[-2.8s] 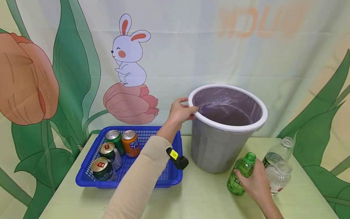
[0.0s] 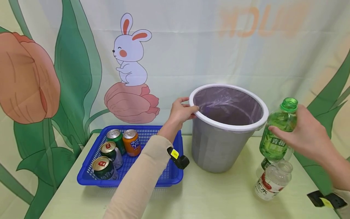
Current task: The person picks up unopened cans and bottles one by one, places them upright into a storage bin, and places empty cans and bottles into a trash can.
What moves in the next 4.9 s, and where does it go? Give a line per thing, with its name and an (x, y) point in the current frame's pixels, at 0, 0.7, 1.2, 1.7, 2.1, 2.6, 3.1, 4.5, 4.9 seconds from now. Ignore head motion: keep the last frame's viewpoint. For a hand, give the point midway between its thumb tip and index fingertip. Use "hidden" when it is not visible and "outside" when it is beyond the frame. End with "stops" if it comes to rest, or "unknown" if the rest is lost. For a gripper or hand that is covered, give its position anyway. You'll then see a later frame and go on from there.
green plastic tea bottle: (278, 131) (290, 113) (293, 99) (289, 88) (280, 84) (268, 81) (261, 80) (237, 96) (234, 100)
right hand: (264, 120) (271, 103) (274, 90) (268, 80) (261, 76) (249, 73) (243, 72) (220, 86) (218, 91)

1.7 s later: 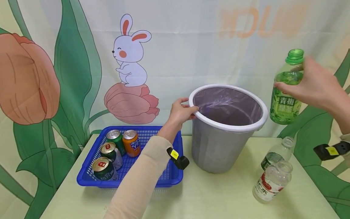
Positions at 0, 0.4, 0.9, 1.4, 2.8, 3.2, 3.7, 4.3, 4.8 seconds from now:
green plastic tea bottle: (288, 89) (279, 85) (267, 82) (260, 81) (236, 96) (233, 100) (233, 103) (213, 116) (213, 116)
right hand: (267, 80) (260, 77) (249, 73) (242, 72) (220, 87) (218, 91) (217, 96) (214, 94) (213, 96)

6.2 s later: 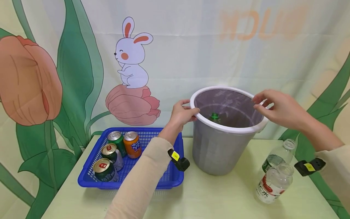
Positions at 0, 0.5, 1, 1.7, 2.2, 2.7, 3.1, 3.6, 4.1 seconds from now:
right hand: (241, 106) (250, 115) (261, 120) (273, 130) (274, 142) (279, 151) (279, 159) (275, 167) (270, 170)

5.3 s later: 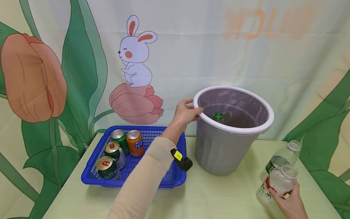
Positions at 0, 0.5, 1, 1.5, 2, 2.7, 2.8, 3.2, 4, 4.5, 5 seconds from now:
clear bottle with red and white label: (277, 185) (276, 185) (274, 183) (274, 181) (277, 177) (281, 170) (281, 169) (282, 162) (287, 151) (289, 145) (292, 132)
right hand: (263, 174) (262, 174) (259, 174) (259, 171) (263, 167) (264, 160) (264, 159) (266, 154) (270, 142) (269, 137) (271, 127)

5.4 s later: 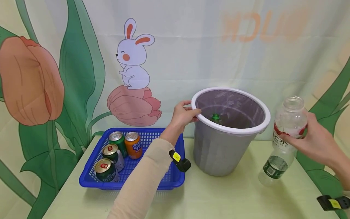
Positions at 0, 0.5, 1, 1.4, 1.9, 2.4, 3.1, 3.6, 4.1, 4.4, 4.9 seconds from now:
clear bottle with red and white label: (289, 125) (292, 116) (290, 104) (289, 93) (276, 83) (262, 84) (248, 90) (243, 92) (236, 97) (233, 100) (231, 102)
right hand: (268, 123) (272, 113) (267, 106) (265, 98) (253, 91) (246, 87) (233, 90) (229, 92) (222, 97) (220, 99) (218, 101)

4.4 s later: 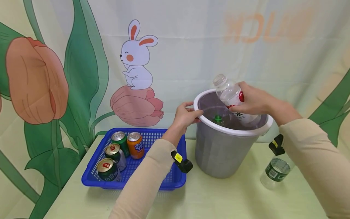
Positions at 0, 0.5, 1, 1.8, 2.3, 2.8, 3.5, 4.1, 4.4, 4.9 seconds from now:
right hand: (222, 100) (221, 101) (220, 102) (223, 95) (231, 101) (237, 103) (246, 116) (258, 129) (262, 136) (267, 148)

